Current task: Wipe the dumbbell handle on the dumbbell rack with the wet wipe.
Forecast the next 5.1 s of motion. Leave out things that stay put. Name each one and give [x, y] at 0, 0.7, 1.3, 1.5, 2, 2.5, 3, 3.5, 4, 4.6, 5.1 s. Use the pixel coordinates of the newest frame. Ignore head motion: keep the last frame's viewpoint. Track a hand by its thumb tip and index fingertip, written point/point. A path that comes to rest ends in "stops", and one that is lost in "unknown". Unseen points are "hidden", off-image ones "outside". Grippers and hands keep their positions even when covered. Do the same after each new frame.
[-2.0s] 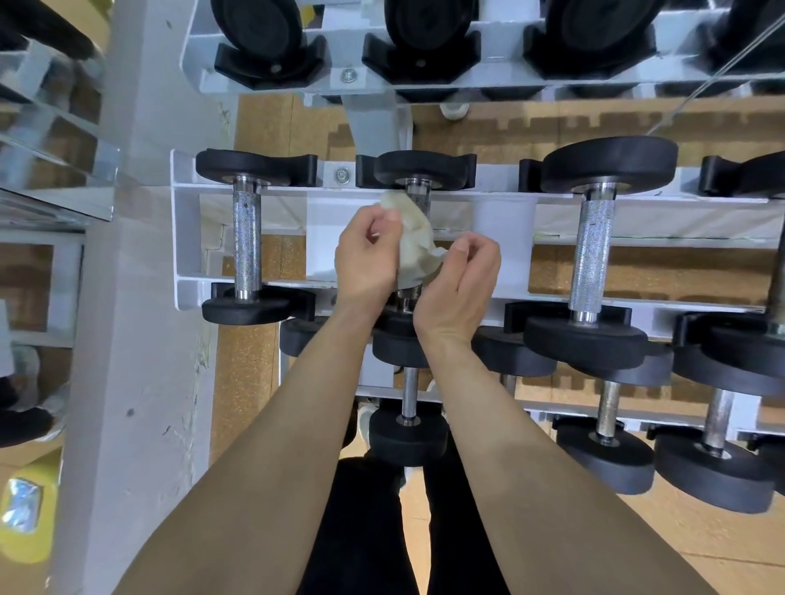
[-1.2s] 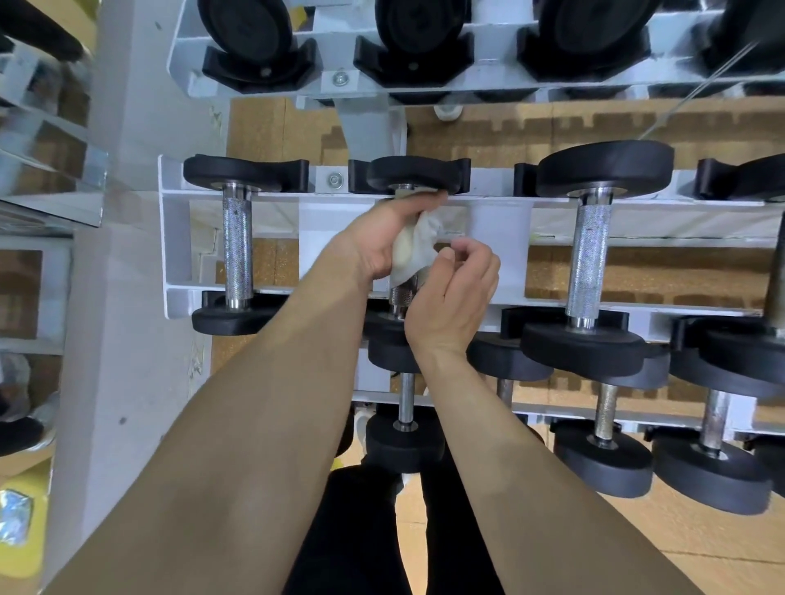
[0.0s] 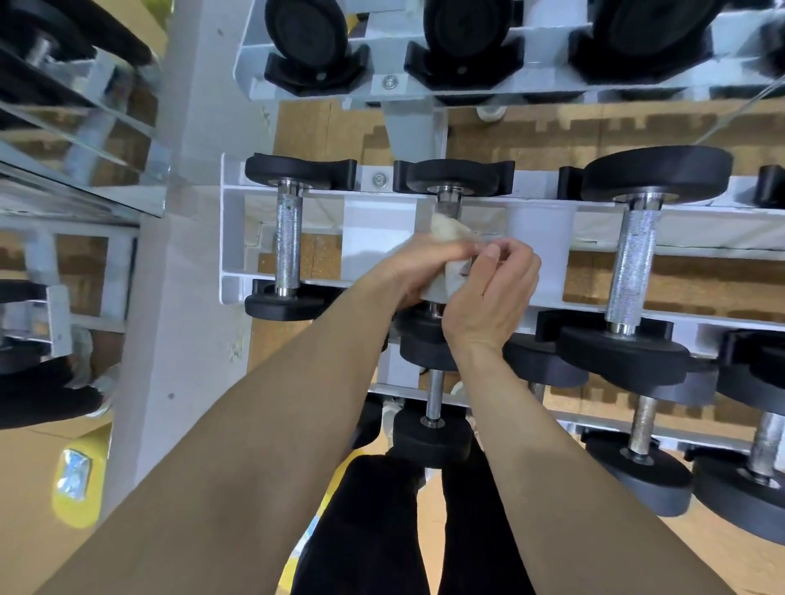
stained white wet wipe: [451, 252] [457, 240] [451, 215] [461, 236] [448, 235] [454, 244] [447, 237] [453, 242] [407, 271] [528, 346] [641, 264]
left hand: [485, 251]/[479, 257] [485, 202]/[481, 226] [468, 219]/[458, 226] [489, 204]/[483, 214] [478, 248]/[461, 255] [481, 218]/[477, 226] [479, 256]/[457, 260] [482, 216]/[475, 230] [414, 276]/[420, 274] [506, 302]/[506, 309] [597, 232]/[561, 231]
right hand: [498, 250]/[488, 249] [491, 253]/[485, 248] [491, 251]/[482, 251] [488, 251]/[481, 250] [493, 250]/[485, 249] [490, 251]/[485, 250] [493, 250]/[486, 249] [488, 249]/[481, 247] [493, 258]/[492, 256] [563, 356]/[571, 327] [698, 259]/[734, 188]

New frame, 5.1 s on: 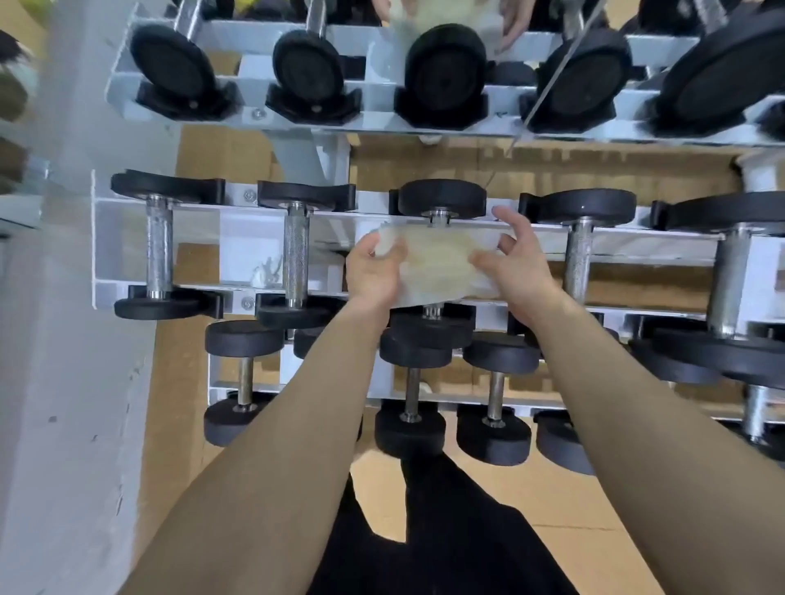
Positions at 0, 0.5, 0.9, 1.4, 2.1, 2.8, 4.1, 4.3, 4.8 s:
stained white wet wipe: [438, 263] [427, 252] [425, 257] [435, 256] [432, 273] [427, 258] [424, 252] [424, 257] [432, 263]
left hand: [404, 240]/[389, 239] [396, 275]/[390, 273] [398, 269]/[404, 276] stops
right hand: [468, 258]/[487, 209] [425, 241]/[439, 243] [412, 217]/[408, 231] [410, 267]/[423, 270] [413, 251]/[409, 260] [414, 222]/[414, 234] [424, 255]/[427, 252] [414, 235]/[414, 244] [415, 230]/[422, 238]

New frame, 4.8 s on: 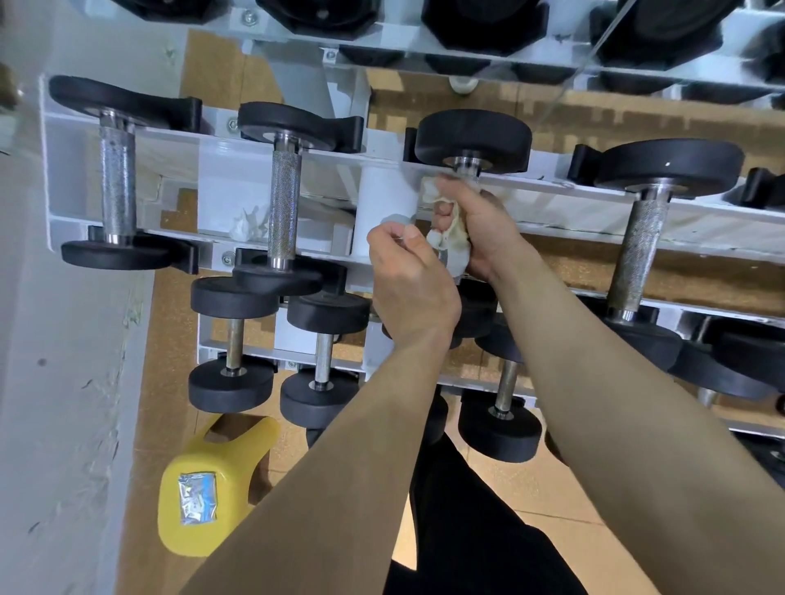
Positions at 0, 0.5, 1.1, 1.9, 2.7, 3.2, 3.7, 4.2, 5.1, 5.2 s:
stained white wet wipe: [450, 227] [452, 219] [454, 226] [465, 209] [491, 242] [535, 254] [493, 261] [482, 250] [468, 244] [471, 235]
left hand: [400, 228]/[408, 236] [400, 227]/[409, 238] [403, 226]/[412, 237] [407, 226]/[415, 238] [446, 223]/[433, 222] [540, 228]/[532, 201] [488, 184]/[486, 207] [460, 229]/[453, 198] [454, 235]/[434, 239] [482, 235]/[468, 247]
right hand: [432, 182]/[440, 193] [423, 201]/[434, 210] [423, 218]/[427, 225] [432, 187]/[438, 206] [500, 232]/[490, 229] [547, 197]/[509, 218] [516, 237]/[516, 237] [535, 208]/[506, 206] [527, 265]/[531, 254] [513, 275]/[515, 264]

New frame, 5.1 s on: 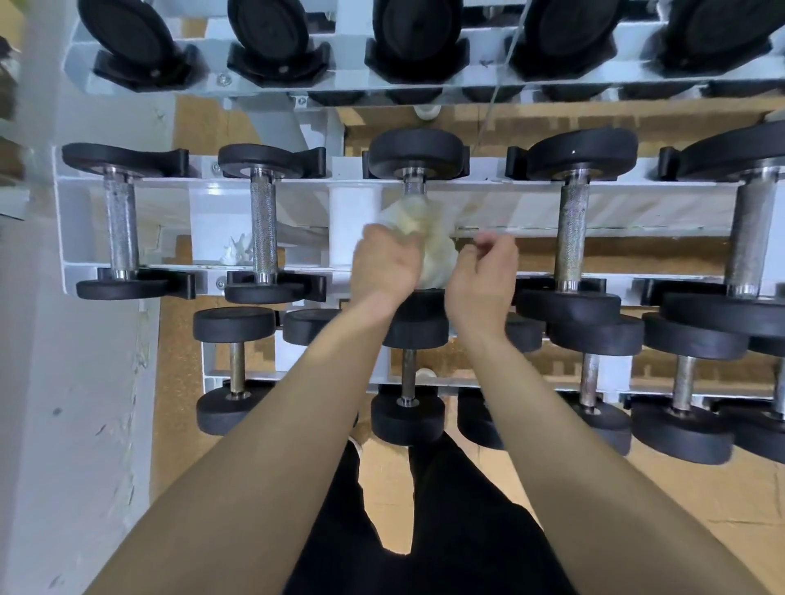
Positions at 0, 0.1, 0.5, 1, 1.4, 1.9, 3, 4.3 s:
stained white wet wipe: [423, 240] [426, 233] [433, 242] [430, 240] [424, 232] [422, 235] [422, 201] [407, 244]
left hand: [409, 233]/[395, 241] [433, 231]/[425, 244] [452, 215]/[433, 229] [444, 219]/[443, 232] [423, 237]/[406, 242] [451, 197]/[442, 218] [442, 184]/[439, 199] [363, 228]/[363, 216]
right hand: [474, 251]/[476, 241] [464, 261]/[464, 252] [471, 254]/[461, 251] [468, 253]/[455, 251] [465, 250]/[452, 252] [464, 250]/[452, 249] [465, 250]/[452, 249] [448, 232]/[463, 209]

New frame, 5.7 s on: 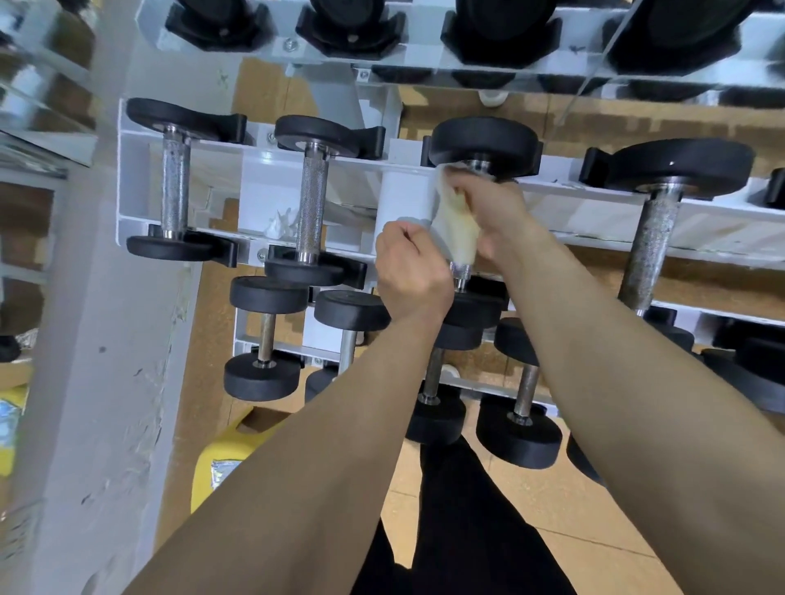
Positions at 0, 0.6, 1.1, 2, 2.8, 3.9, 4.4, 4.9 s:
stained white wet wipe: [455, 218] [480, 257] [585, 297] [649, 236] [637, 236] [624, 229] [642, 233] [637, 239]
left hand: [403, 227]/[416, 240] [431, 233]/[435, 221] [561, 255]/[561, 266] [580, 181]/[575, 202] [603, 237]/[600, 252] [611, 234]/[605, 246] [616, 232]/[605, 249] [619, 232]/[604, 248]
right hand: [437, 182]/[449, 186] [483, 258]/[483, 265] [554, 293]/[568, 270] [735, 222]/[738, 207] [626, 204]/[615, 217] [618, 199]/[630, 205] [600, 251]/[599, 258] [613, 211]/[610, 230]

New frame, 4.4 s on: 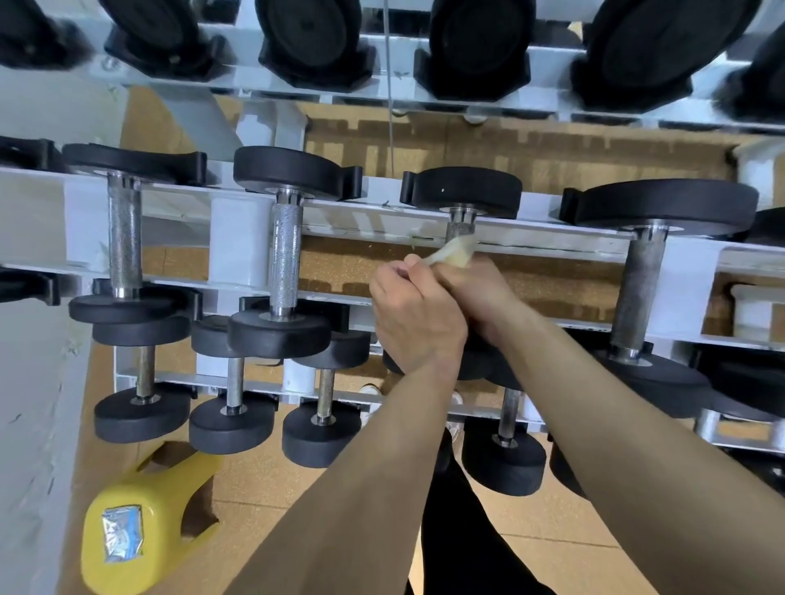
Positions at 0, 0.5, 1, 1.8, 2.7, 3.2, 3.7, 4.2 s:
stained white wet wipe: [453, 253] [448, 259] [443, 245] [442, 251] [440, 255] [470, 274] [473, 301] [481, 295]
left hand: [406, 257]/[414, 270] [404, 258]/[411, 270] [407, 260]/[412, 272] [405, 257]/[413, 271] [402, 262]/[409, 272] [432, 263]/[437, 279] [455, 281]/[452, 295] [448, 238]/[445, 250]
right hand: [416, 272]/[422, 278] [425, 233]/[424, 251] [426, 239]/[437, 239] [423, 236]/[443, 234] [419, 219]/[423, 231] [448, 298]/[455, 290] [493, 297]/[474, 295] [519, 290]/[524, 290]

